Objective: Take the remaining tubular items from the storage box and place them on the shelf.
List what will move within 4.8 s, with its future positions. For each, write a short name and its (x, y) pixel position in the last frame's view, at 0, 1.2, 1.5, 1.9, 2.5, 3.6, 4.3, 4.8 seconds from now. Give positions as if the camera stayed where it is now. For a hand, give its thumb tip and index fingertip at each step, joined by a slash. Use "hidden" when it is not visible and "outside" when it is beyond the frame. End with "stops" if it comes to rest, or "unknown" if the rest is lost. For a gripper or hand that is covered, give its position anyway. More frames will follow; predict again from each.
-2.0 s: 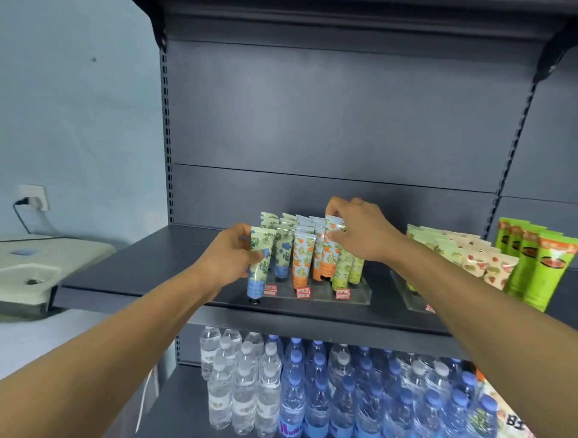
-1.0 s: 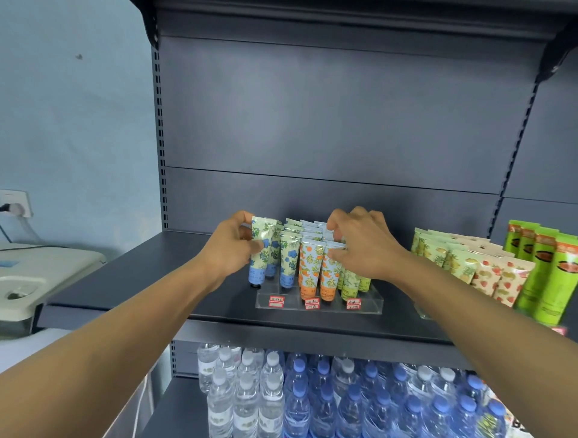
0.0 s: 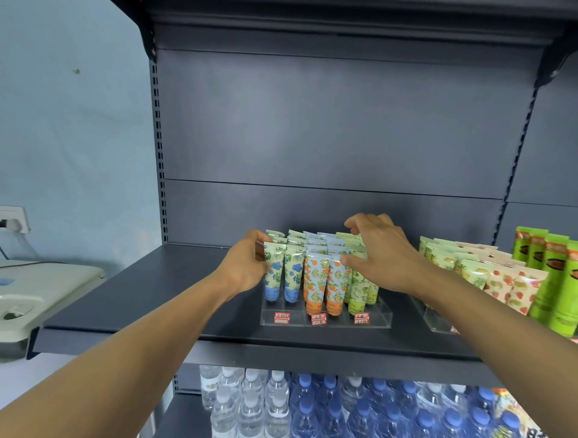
green and blue blueberry tube: (273, 271) hidden hidden hidden hidden (266, 258) stops
green leaf-patterned tube: hidden outside outside outside outside outside (419, 392) (373, 324)
yellow-green pineapple tube: hidden outside outside outside outside outside outside (490, 287)
left hand: (268, 266)/(271, 246) outside outside outside outside outside (418, 354)/(407, 340) (372, 297)/(370, 286)
right hand: (337, 254)/(342, 218) outside outside outside outside outside (527, 339)/(520, 311) (461, 255)/(456, 239)

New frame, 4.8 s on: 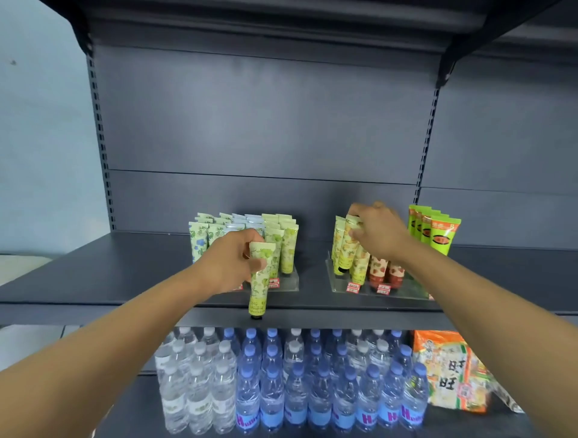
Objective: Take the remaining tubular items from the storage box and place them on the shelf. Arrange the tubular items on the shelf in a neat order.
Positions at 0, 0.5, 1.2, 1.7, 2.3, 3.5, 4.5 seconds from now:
green leaf-patterned tube: (260, 279) (242, 279) (285, 256) (297, 240) (290, 254) hidden hidden
yellow-green pineapple tube: (348, 246) (341, 257) stops
left hand: (266, 260)/(266, 251) (248, 262)/(250, 251) (279, 231)/(284, 231) (244, 249)/(251, 242) (236, 271)/(247, 267) outside outside
right hand: (350, 227)/(349, 214) (347, 235)/(343, 231) (282, 255)/(291, 244) (293, 228)/(302, 220) (288, 251)/(296, 225) outside outside

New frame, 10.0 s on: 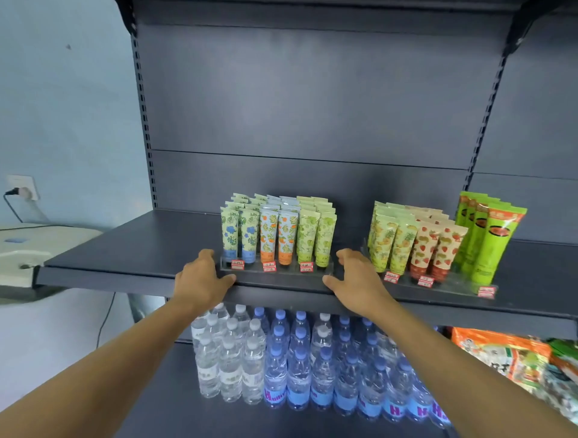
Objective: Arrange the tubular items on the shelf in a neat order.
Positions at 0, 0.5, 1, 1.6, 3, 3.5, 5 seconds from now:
clear display tray of yellow, red and lime tubes: (429, 280) (429, 280) (429, 280) (429, 280) (417, 279) (405, 278) (405, 278)
left hand: (232, 274)/(211, 254) (236, 261)/(224, 253) (234, 258)/(224, 251) (257, 270)/(245, 246) (378, 275)/(361, 275) (359, 270)/(349, 271) (443, 224)/(440, 196)
right hand: (323, 274)/(338, 250) (319, 264)/(334, 254) (317, 267)/(332, 259) (351, 281)/(371, 262) (465, 284)/(467, 282) (451, 278)/(452, 276) (498, 194)/(489, 194)

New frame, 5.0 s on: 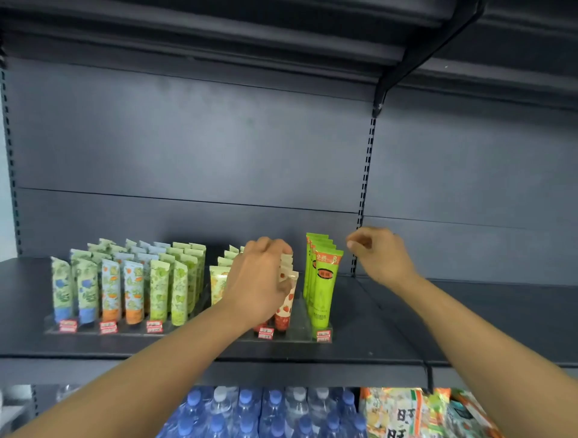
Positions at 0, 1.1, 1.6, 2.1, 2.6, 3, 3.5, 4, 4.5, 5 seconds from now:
left hand: (293, 273)/(292, 243) (336, 279)/(311, 275) (337, 280)/(310, 275) (300, 233)/(297, 226) (300, 227)/(307, 228) (294, 226)/(301, 226) (285, 228)/(294, 227) (267, 239)/(273, 237) (264, 280)/(266, 256) (268, 286)/(267, 270)
right hand: (351, 240)/(346, 240) (330, 244)/(332, 247) (328, 243)/(328, 245) (339, 235)/(335, 234) (326, 241)/(327, 244) (327, 242)/(328, 244) (327, 241)/(328, 244) (319, 228)/(317, 222) (283, 280)/(290, 266) (282, 281)/(290, 267)

